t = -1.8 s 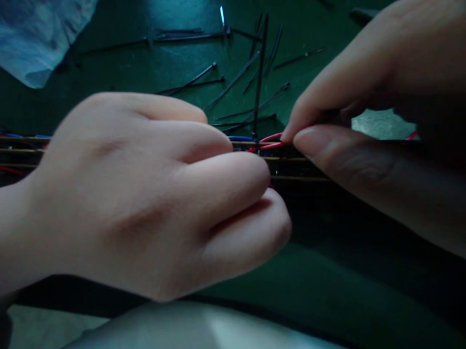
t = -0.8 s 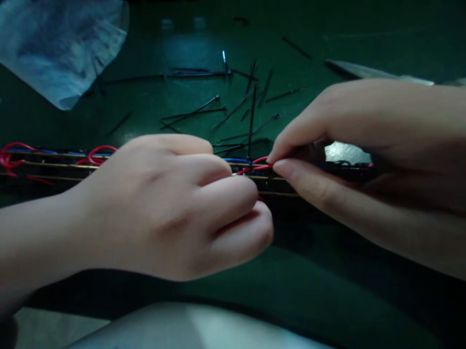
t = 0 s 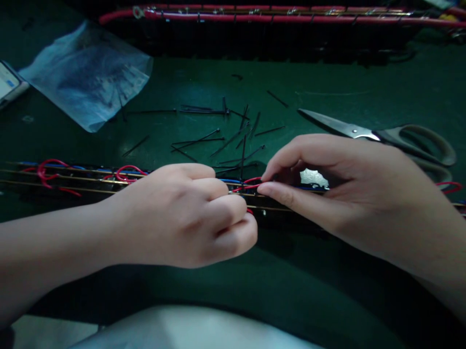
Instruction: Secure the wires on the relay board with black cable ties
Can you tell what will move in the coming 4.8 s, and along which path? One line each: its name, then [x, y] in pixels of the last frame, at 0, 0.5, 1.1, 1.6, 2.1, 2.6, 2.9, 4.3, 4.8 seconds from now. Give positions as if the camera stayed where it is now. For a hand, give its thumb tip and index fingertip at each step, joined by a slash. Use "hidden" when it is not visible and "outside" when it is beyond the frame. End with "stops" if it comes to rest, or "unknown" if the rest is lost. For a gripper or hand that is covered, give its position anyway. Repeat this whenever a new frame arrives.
left hand: [239, 217]/[242, 220] [236, 215]/[236, 219] [239, 215]/[232, 219] [234, 213]/[230, 217] [238, 212]/[240, 219] stops

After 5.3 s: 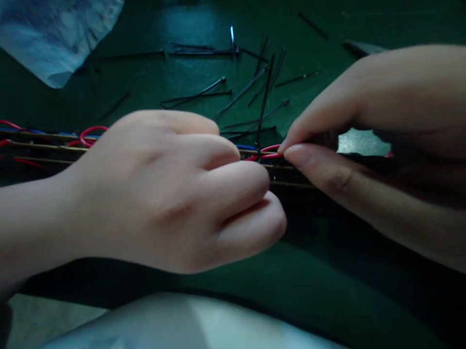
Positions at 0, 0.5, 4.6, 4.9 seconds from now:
left hand: [263, 203]/[241, 199] [254, 193]/[239, 201] unknown

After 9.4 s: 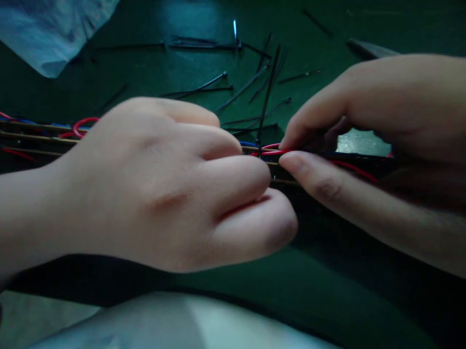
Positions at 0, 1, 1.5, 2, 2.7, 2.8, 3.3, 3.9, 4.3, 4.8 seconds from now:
left hand: [240, 204]/[252, 202] [271, 194]/[245, 193] unknown
right hand: [290, 150]/[285, 146] [297, 147]/[288, 163] unknown

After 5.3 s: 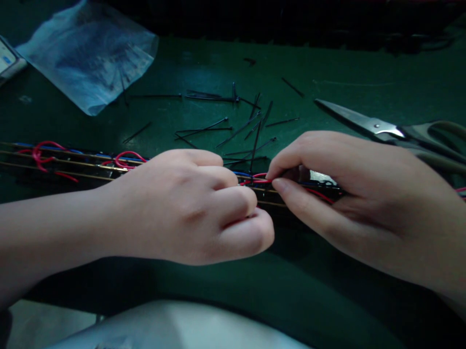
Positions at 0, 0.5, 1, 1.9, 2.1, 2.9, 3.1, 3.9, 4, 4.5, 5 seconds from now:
left hand: [247, 211]/[248, 216] [248, 211]/[246, 216] [252, 209]/[242, 216] [257, 209]/[240, 217] [252, 209]/[240, 215] [256, 206]/[240, 216] [260, 209]/[241, 219] [260, 214]/[242, 218] [260, 210]/[241, 219] [249, 210]/[248, 218] [247, 209]/[250, 216]

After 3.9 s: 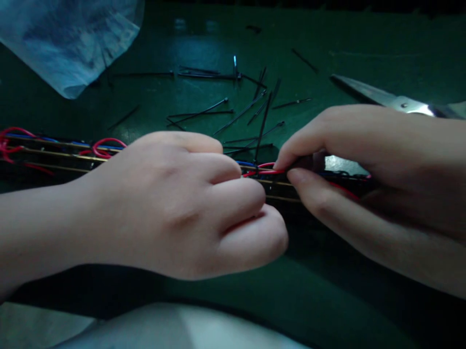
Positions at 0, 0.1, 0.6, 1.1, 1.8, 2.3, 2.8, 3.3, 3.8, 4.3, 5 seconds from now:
red wire loop: [267, 168] [267, 167] [266, 169] [267, 168] [269, 167] [273, 165] [273, 166] [273, 164] [272, 164] [275, 165] [279, 164]
black cable tie: hidden hidden hidden hidden hidden hidden hidden hidden [275, 179] [280, 188] [279, 189]
left hand: [268, 211]/[245, 214] [267, 206]/[244, 215] [254, 207]/[252, 214] [251, 205]/[254, 213] [250, 206]/[250, 211] [249, 205]/[241, 214] [246, 205]/[241, 214] [246, 203]/[240, 213] [260, 196]/[263, 202] [259, 191]/[257, 201] [259, 186]/[259, 197]
right hand: [293, 178]/[279, 177] [293, 176]/[281, 177] [291, 171]/[282, 178] [292, 160]/[282, 178] [279, 180]/[285, 177] [302, 153]/[295, 165] [286, 176]/[300, 176] [293, 165]/[297, 179] [285, 170]/[286, 178] [296, 176]/[288, 185] [296, 184]/[292, 199]

